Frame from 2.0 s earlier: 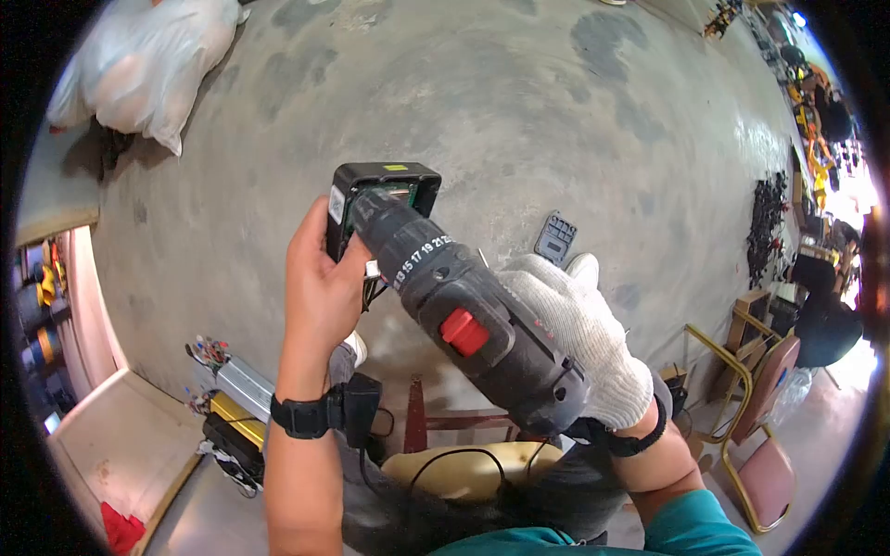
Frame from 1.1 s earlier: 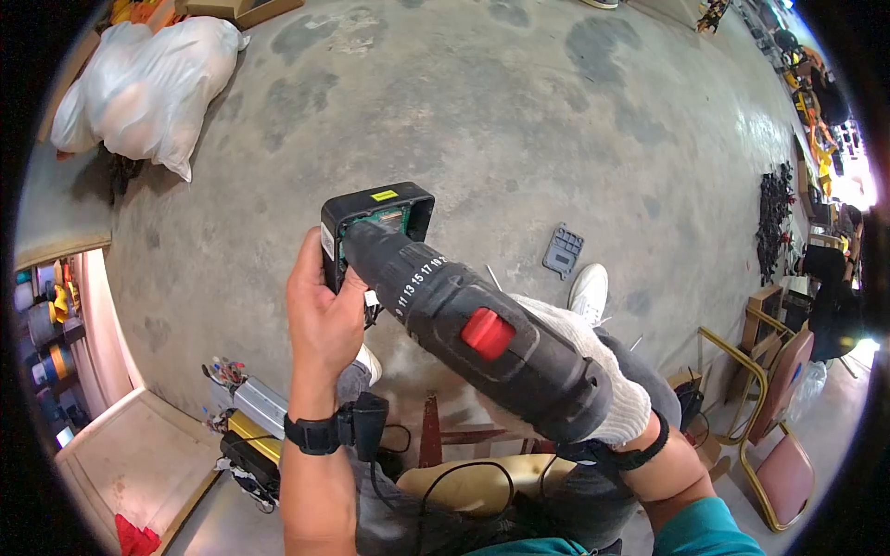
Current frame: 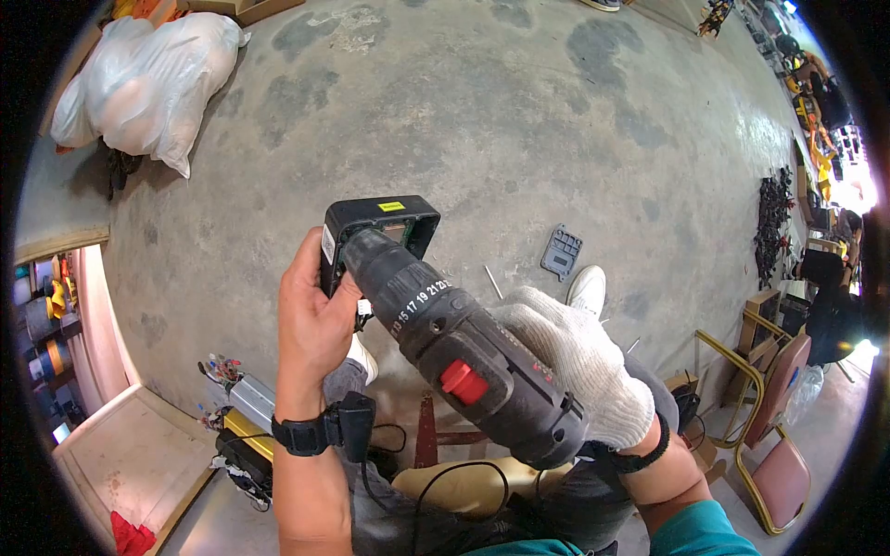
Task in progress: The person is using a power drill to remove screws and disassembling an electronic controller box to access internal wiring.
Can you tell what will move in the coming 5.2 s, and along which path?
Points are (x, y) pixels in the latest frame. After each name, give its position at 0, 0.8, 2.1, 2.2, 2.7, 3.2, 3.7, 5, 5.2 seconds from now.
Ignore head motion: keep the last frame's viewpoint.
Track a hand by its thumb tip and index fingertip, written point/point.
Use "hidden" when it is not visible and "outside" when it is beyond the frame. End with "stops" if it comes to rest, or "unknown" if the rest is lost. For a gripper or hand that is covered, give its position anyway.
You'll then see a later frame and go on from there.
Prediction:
right hand: (491, 403)/(480, 325) (495, 383)/(485, 329) (500, 378)/(487, 324) (502, 376)/(488, 322) stops

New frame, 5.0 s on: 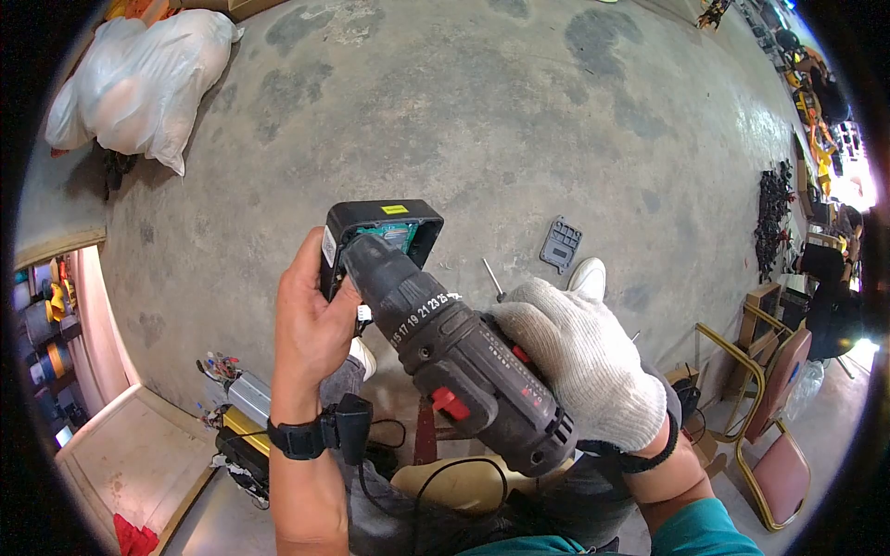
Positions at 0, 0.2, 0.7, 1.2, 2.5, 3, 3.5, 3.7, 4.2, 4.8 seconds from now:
black cordless power drill: (463, 356) (461, 356) (462, 354) (463, 355) (581, 226) (572, 232) (567, 229) (578, 236) (609, 234) (590, 233)
black controller box with green circuit board and cables: (381, 229) (381, 230) (381, 231) (381, 232) (340, 224) (329, 221) (266, 226) (243, 232) (284, 226) (305, 225)
left hand: (370, 260)/(364, 239) (370, 260)/(364, 236) (371, 259)/(364, 238) (370, 260)/(363, 243) (303, 242)/(327, 215) (286, 231)/(315, 209) (225, 239)/(243, 220) (206, 246)/(222, 227) (241, 237)/(259, 218) (263, 238)/(281, 217)
right hand: (507, 371)/(494, 319) (506, 373)/(491, 313) (506, 375)/(493, 317) (510, 371)/(494, 316) (564, 246)/(548, 228) (561, 239)/(541, 230) (558, 233)/(550, 244) (562, 249)/(570, 259) (592, 244)/(600, 250) (600, 226)/(605, 236)

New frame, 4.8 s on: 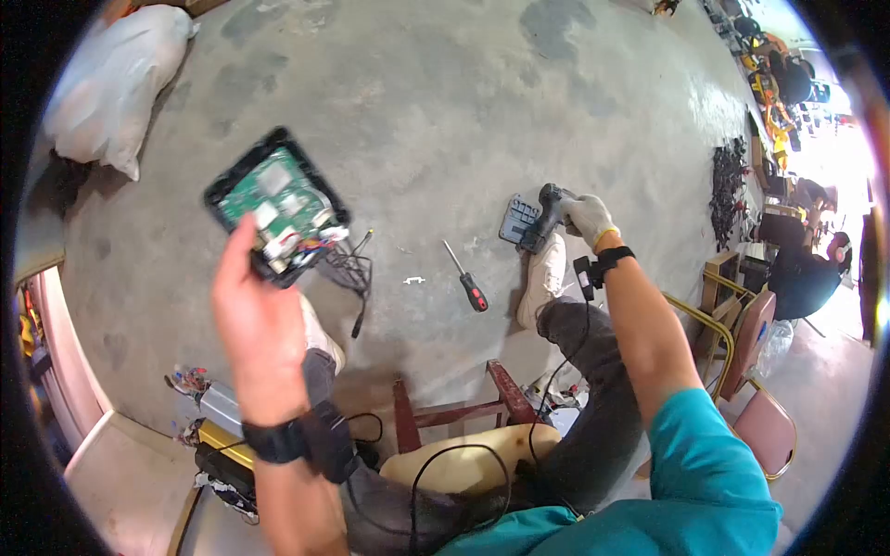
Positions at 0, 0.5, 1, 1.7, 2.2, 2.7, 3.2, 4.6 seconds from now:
black cordless power drill: (551, 208) (570, 209) stops
black controller box with green circuit board and cables: (277, 206) (330, 195) (481, 217) (463, 265) (451, 278) (448, 278) (452, 265) (471, 275)
left hand: (235, 221)/(252, 199) (322, 228)/(316, 190) (403, 241)/(411, 197) (429, 229)/(411, 193) (404, 240)/(397, 215) (404, 236)/(400, 213) (411, 229)/(396, 211) (417, 243)/(418, 249)
right hand: (560, 201)/(565, 211) (414, 288)/(408, 270) (522, 197)/(496, 197) (482, 235)/(468, 199) (468, 259)/(465, 204) (460, 261)/(456, 209) (456, 254)/(463, 195) (474, 240)/(471, 210)

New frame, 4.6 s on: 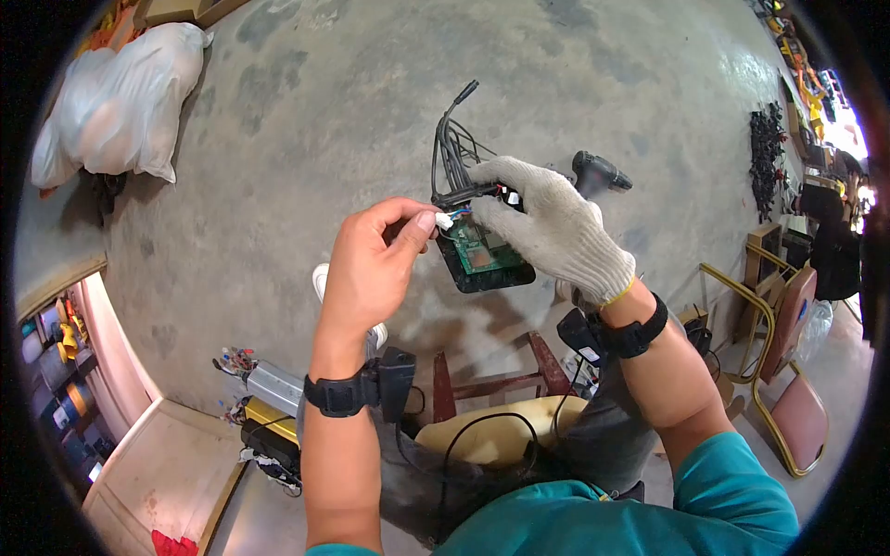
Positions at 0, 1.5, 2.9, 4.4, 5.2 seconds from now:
left hand: (427, 213)/(432, 220) (434, 247)/(432, 239) (415, 248)/(412, 237) (433, 240)/(425, 229) (428, 261)/(424, 246)
right hand: (481, 207)/(481, 179) (471, 221)/(460, 199) (478, 217)/(450, 198) (494, 248)/(454, 189) (478, 220)/(443, 202)

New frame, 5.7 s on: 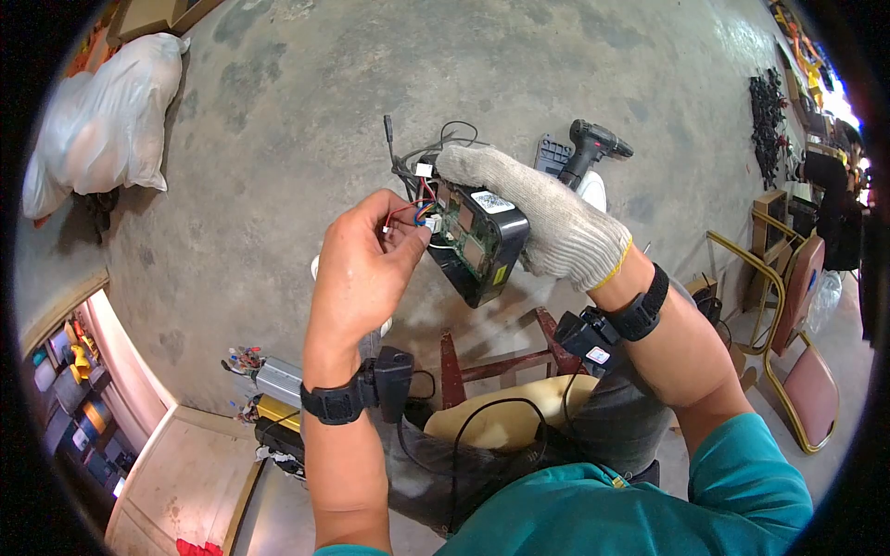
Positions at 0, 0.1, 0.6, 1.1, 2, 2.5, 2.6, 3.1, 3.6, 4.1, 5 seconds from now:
left hand: (422, 233)/(411, 234) (421, 232)/(410, 234) (415, 231)/(403, 235) (417, 229)/(403, 235) (421, 219)/(407, 225) (420, 222)/(412, 218) (421, 223)/(415, 213) (422, 235)/(417, 217) (423, 241)/(416, 225) (417, 228)/(411, 221) (417, 220)/(409, 217)
right hand: (465, 176)/(428, 176) (467, 182)/(428, 174) (472, 216)/(431, 173) (487, 236)/(437, 164) (494, 229)/(451, 145) (466, 190)/(442, 150) (466, 155)/(442, 157) (463, 166)/(437, 171) (467, 182)/(430, 180) (464, 156)/(432, 172) (466, 141)/(438, 159)

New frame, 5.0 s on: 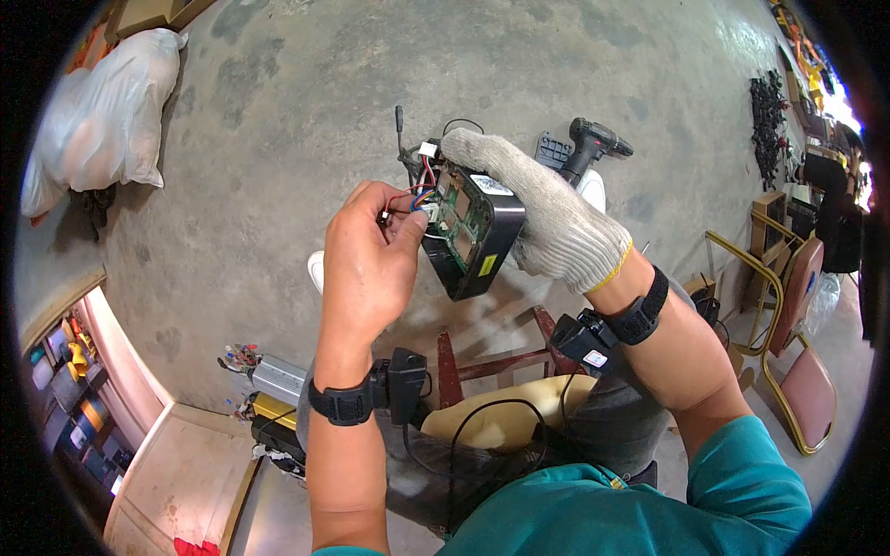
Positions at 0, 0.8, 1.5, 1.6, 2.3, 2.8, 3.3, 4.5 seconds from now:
right hand: (467, 138)/(437, 156) (475, 241)/(443, 142) (493, 227)/(447, 143) (497, 223)/(448, 139) (465, 226)/(446, 172) (463, 135)/(440, 156) (461, 141)/(433, 165) (469, 128)/(435, 150)

